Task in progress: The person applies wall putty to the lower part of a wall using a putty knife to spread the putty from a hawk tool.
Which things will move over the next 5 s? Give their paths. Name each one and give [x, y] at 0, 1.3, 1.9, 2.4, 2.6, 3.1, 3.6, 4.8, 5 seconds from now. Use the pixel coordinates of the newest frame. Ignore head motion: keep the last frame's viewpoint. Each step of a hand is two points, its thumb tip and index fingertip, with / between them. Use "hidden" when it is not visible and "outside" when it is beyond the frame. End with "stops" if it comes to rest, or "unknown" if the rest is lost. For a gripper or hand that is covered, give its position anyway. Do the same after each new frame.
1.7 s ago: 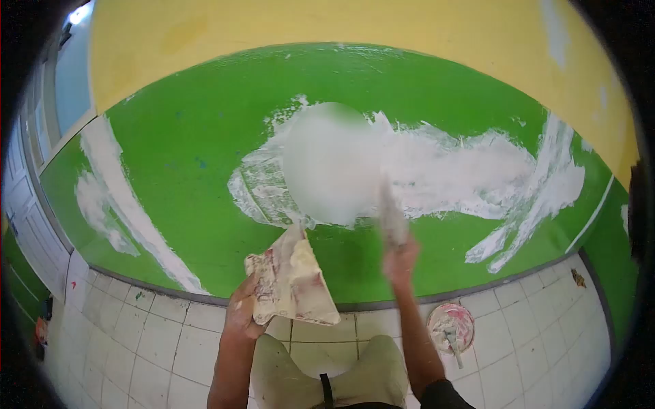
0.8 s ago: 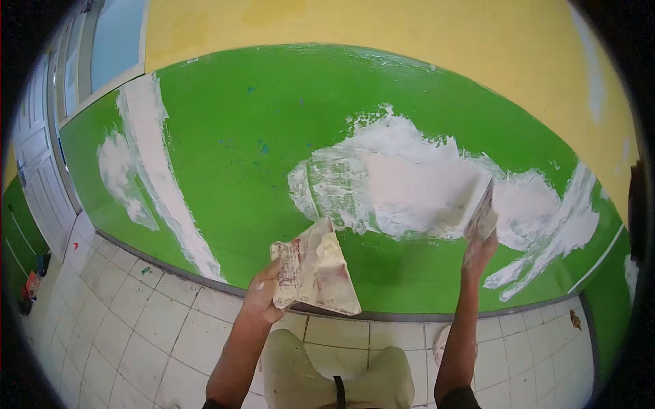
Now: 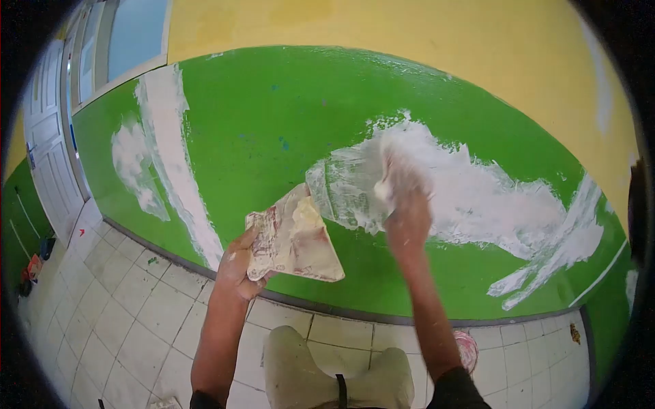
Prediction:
large wide putty scraper: [295, 239] [287, 252] [295, 248] [315, 252] [309, 255] [316, 261] [336, 279] [361, 310] [355, 319]
smaller red putty scraper: [395, 176] [348, 229] [367, 272] [366, 232] [392, 243] [398, 194] [399, 269] [394, 308] [383, 311]
left hand: [254, 226]/[272, 221] [249, 236]/[268, 233] [257, 235]/[274, 231] [280, 239]/[296, 234] [275, 241]/[291, 236] [283, 246]/[298, 244] [304, 266]/[318, 262] [346, 294]/[352, 298] [340, 301]/[346, 307]
right hand: [403, 199]/[397, 169] [349, 255]/[345, 226] [364, 287]/[358, 269] [362, 251]/[356, 229] [395, 265]/[397, 252] [386, 204]/[401, 180] [393, 281]/[396, 270] [413, 311]/[396, 304] [400, 317]/[392, 301]

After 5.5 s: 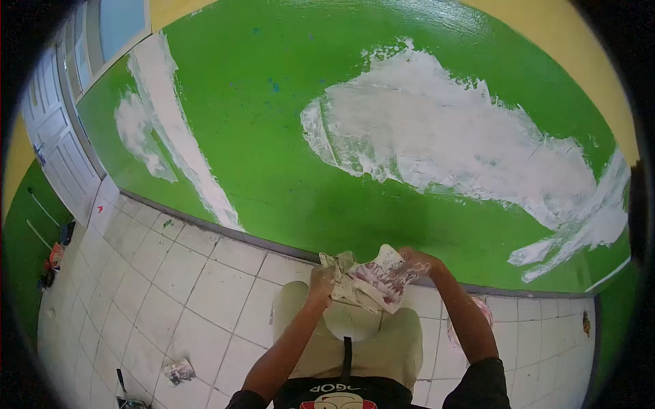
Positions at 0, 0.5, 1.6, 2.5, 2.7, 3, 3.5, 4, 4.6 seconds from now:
large wide putty scraper: [348, 283] [361, 280] [469, 286] [392, 275] [385, 269] [390, 270] [400, 273] [402, 279] [397, 246]
smaller red putty scraper: [387, 275] [413, 278] [565, 231] [567, 225] [544, 214] [545, 256] [513, 244] [526, 201] [497, 187]
left hand: [338, 272]/[335, 271] [342, 271]/[345, 266] [462, 269]/[465, 265] [374, 260]/[387, 255] [368, 256]/[381, 249] [375, 254]/[386, 250] [389, 257]/[397, 252] [387, 263]/[400, 261] [375, 225]/[390, 223]
right hand: [391, 274]/[393, 267] [425, 279]/[414, 269] [562, 245]/[558, 241] [562, 236]/[566, 231] [532, 236]/[543, 219] [542, 253]/[549, 244] [511, 260]/[517, 248] [513, 224]/[525, 211] [486, 210]/[499, 193]

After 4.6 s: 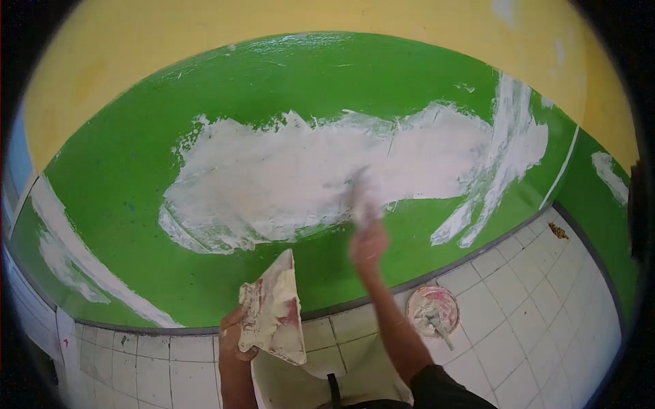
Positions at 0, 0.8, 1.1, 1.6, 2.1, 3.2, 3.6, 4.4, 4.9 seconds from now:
large wide putty scraper: [274, 311] [258, 326] [254, 330] [217, 337] [241, 327] [309, 322] [313, 311] [359, 304] [343, 312]
smaller red putty scraper: [363, 200] [332, 243] [422, 190] [236, 288] [321, 303] [345, 298] [417, 269] [437, 193] [488, 191]
left hand: [243, 304]/[261, 293] [229, 323]/[246, 312] [226, 329]/[241, 319] [195, 340]/[205, 329] [229, 333]/[237, 326] [301, 349]/[305, 330] [304, 327]/[303, 324] [340, 308]/[340, 296] [323, 315]/[319, 306]
right hand: [362, 228]/[368, 206] [342, 260]/[328, 243] [413, 218]/[418, 208] [250, 308]/[239, 289] [341, 295]/[334, 288] [365, 299]/[354, 295] [431, 275]/[425, 267] [433, 218]/[439, 200] [489, 190]/[487, 188]

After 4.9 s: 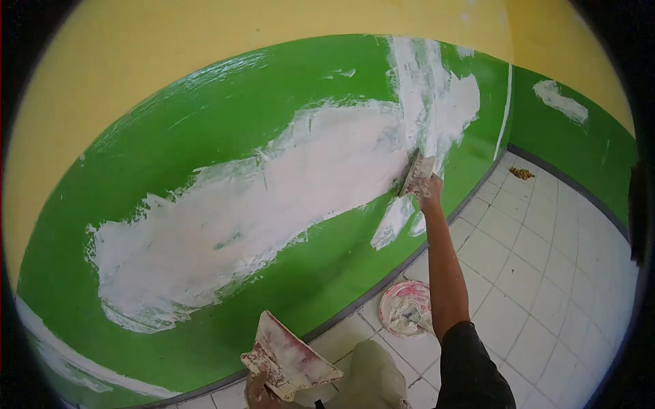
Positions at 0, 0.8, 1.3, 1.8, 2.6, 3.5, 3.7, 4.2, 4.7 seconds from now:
large wide putty scraper: [286, 359] [269, 375] [243, 389] [217, 405] outside outside outside outside outside
smaller red putty scraper: [418, 176] [391, 203] [252, 294] [246, 279] [183, 328] [178, 352] [160, 340] [218, 337] [148, 360]
left hand: [263, 369]/[263, 357] [250, 388]/[253, 368] [223, 401]/[226, 381] outside/[202, 400] outside outside outside outside outside
right hand: [418, 173]/[416, 172] [393, 215]/[388, 211] [268, 316]/[260, 300] [257, 299]/[244, 284] [197, 351]/[182, 335] [190, 368]/[174, 353] [174, 361]/[158, 344] [229, 355]/[222, 343] [163, 376]/[144, 360]

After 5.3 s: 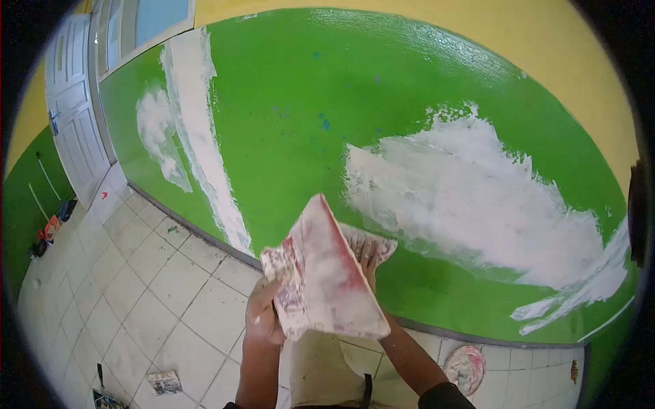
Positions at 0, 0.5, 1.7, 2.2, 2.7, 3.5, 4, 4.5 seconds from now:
large wide putty scraper: [320, 276] [290, 257] [290, 270] [269, 276] [273, 276] [295, 293] [321, 315] [330, 307]
smaller red putty scraper: [370, 247] [442, 243] [455, 265] [343, 225] [353, 212] [400, 264] [412, 222] [516, 276]
left hand: [278, 275]/[293, 260] [252, 257]/[266, 245] [259, 272]/[272, 261] [235, 279]/[248, 266] [243, 279]/[256, 267] [262, 293]/[277, 282] [289, 316]/[303, 304] [300, 308]/[315, 299]
right hand: [346, 261]/[349, 240] [428, 257]/[444, 243] [443, 283]/[460, 267] [335, 244]/[347, 224] [340, 235]/[340, 212] [398, 292]/[389, 274] [405, 247]/[402, 223] [500, 284]/[507, 277]

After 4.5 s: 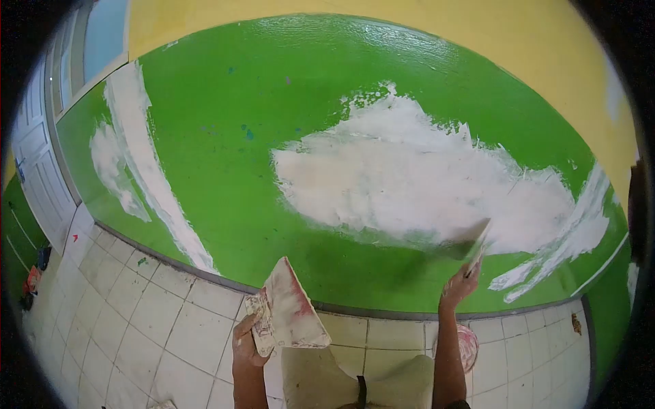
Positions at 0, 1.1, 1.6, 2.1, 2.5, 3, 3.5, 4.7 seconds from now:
large wide putty scraper: [285, 311] [279, 234] [289, 249] [345, 270] [456, 318] [505, 285] [510, 335] [488, 336]
smaller red putty scraper: [478, 248] [335, 249] [350, 181] [436, 294] [503, 313] [498, 330] [508, 337] [513, 353]
left hand: [255, 316]/[268, 305] [231, 229]/[254, 217] [237, 243]/[258, 230] [330, 295]/[330, 292] [440, 314]/[441, 310] [499, 290]/[496, 286] [492, 355]/[510, 336] [484, 327]/[482, 329]
right hand: [462, 260]/[469, 251] [306, 273]/[304, 254] [331, 206]/[335, 178] [442, 305]/[445, 292] [508, 337]/[510, 333] [499, 347]/[500, 340] [515, 340]/[511, 335] [510, 368]/[510, 362]

